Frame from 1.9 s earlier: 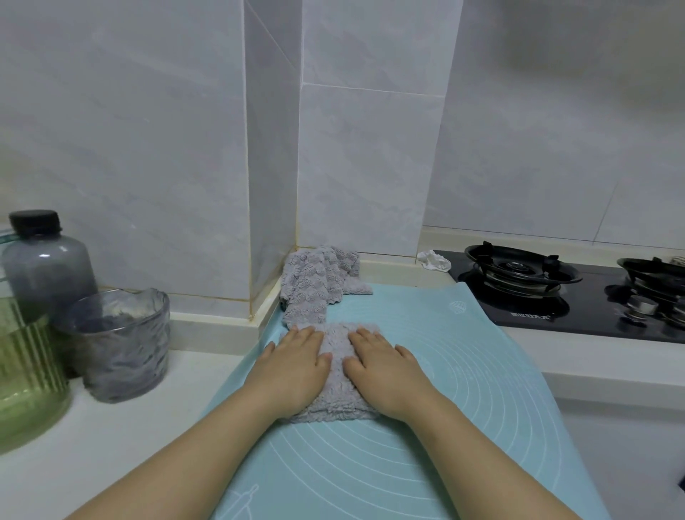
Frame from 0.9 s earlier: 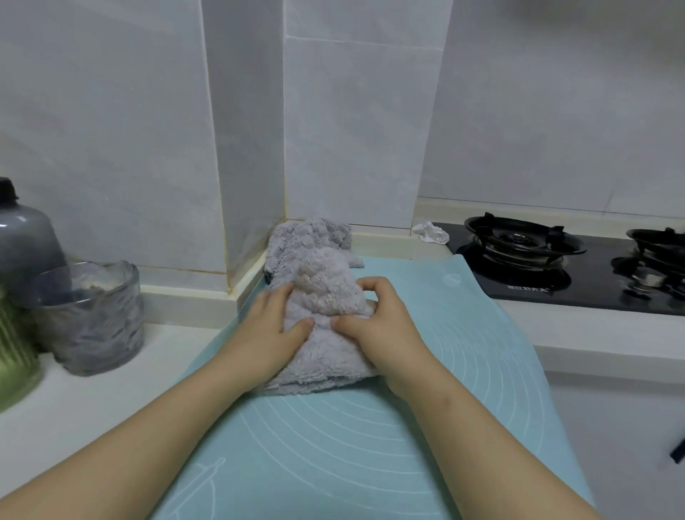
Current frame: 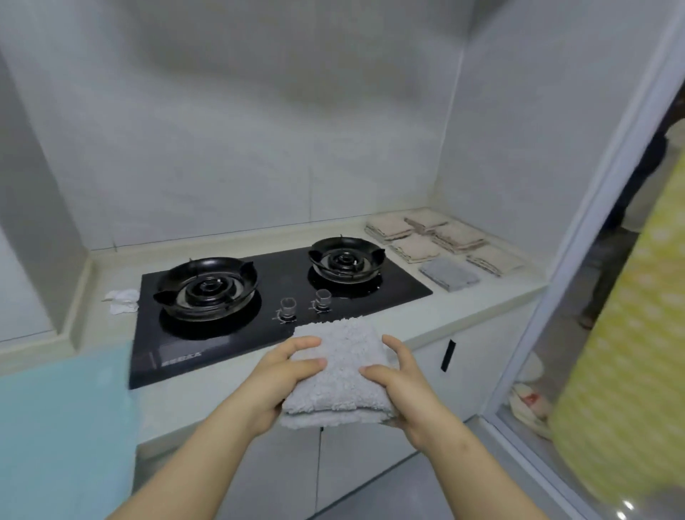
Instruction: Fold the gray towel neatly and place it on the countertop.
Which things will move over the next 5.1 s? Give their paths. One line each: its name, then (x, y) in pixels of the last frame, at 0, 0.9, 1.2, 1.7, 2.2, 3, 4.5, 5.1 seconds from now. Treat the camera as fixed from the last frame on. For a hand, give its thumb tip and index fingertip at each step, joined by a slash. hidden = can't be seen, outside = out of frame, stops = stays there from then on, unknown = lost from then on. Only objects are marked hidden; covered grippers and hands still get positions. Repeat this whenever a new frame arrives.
gray textured towel: (339, 373) (446, 241) (437, 223) (427, 231) (435, 225) hidden hidden hidden
left hand: (323, 363)/(323, 343) (431, 249)/(428, 239) (425, 236)/(415, 225) (410, 247)/(400, 239) (382, 243)/(380, 239) outside outside outside
right hand: (355, 367)/(367, 332) (458, 251)/(457, 243) (441, 231)/(437, 226) (429, 243)/(424, 241) (394, 243)/(386, 240) (232, 473)/(217, 480) outside outside

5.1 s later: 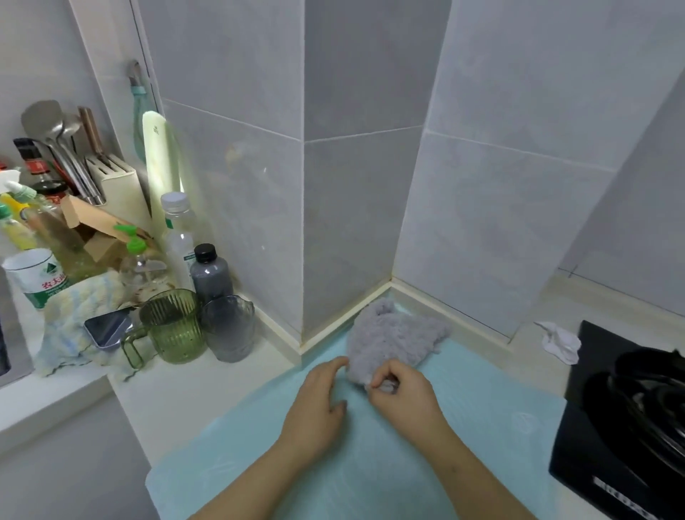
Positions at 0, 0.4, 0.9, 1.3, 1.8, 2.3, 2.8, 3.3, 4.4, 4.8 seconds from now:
gray textured towel: (390, 341) (415, 378) (410, 355) (377, 364) (385, 324) (394, 461) (382, 434) (379, 439) (379, 433) (349, 433)
left hand: (340, 397)/(349, 355) (388, 386)/(399, 384) (327, 321)/(337, 317) (326, 281)/(322, 281) (319, 323)/(325, 316) (353, 500)/(349, 504) (319, 399)/(324, 405) (315, 406)/(305, 388) (328, 466)/(331, 448) (315, 418)/(330, 439)
right hand: (372, 389)/(374, 388) (468, 381)/(469, 371) (531, 321)/(548, 319) (508, 278)/(506, 267) (519, 307)/(526, 303) (531, 487)/(507, 467) (471, 386)/(468, 396) (446, 396)/(451, 381) (462, 428)/(475, 428) (396, 387)/(401, 386)

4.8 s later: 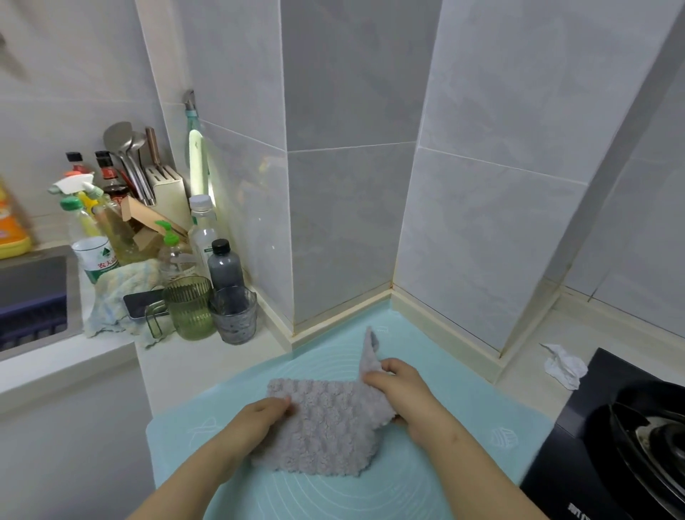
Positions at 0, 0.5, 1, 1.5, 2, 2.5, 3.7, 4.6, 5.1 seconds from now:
gray textured towel: (326, 421) (310, 424) (318, 424) (313, 425) (310, 447) (399, 492) hidden hidden hidden
left hand: (289, 397)/(300, 418) (284, 395)/(292, 412) (308, 403)/(302, 368) (309, 426)/(302, 390) (299, 443)/(282, 453) (393, 511)/(353, 444) unknown
right hand: (360, 375)/(363, 373) (325, 390)/(317, 387) (320, 400)/(324, 363) (315, 428)/(325, 390) (329, 457)/(332, 451) outside unknown

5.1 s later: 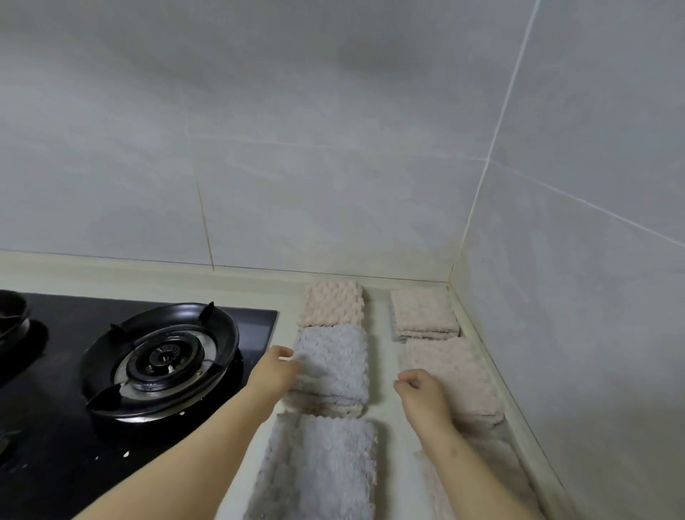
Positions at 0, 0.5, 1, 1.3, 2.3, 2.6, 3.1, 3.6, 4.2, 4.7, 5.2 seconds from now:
gray textured towel: (331, 365) (331, 365) (331, 365) (331, 365) (378, 358) stops
gray textured towel: (319, 470) (319, 470) (319, 470) (319, 470) (319, 470) (319, 470) (319, 470) (305, 494) (357, 456) (360, 449) (383, 436)
folded pink towel: (333, 303) (336, 300) (370, 305) stops
folded pink towel: (324, 409) hidden hidden hidden (373, 401) (374, 400) (377, 398) (377, 398) hidden hidden hidden
folded pink towel: (455, 375) (455, 375) (455, 375) (455, 375) (449, 377) (455, 373) (448, 358) (454, 361) stops
folded pink towel: (495, 472) (495, 472) (495, 472) (495, 472) (495, 472) (495, 472) (495, 472) (475, 511) (458, 460) (452, 446) (467, 441)
left hand: (295, 360)/(292, 351) (307, 308)/(293, 292) (351, 316)/(347, 300) (343, 309)/(328, 292) (364, 349)/(332, 333) (347, 361)/(334, 347) (338, 373)/(331, 356) (354, 453)/(352, 411) (381, 403)/(377, 377) outside/(396, 444) (441, 502)/(441, 428)
right hand: (395, 386)/(393, 380) (419, 330)/(417, 324) (416, 324)/(414, 316) (420, 321)/(418, 311) (442, 345)/(436, 332) (428, 388)/(432, 364) (432, 385)/(427, 352) (442, 444)/(438, 438) (446, 420)/(442, 396) (443, 506)/(421, 428) (450, 463)/(433, 429)

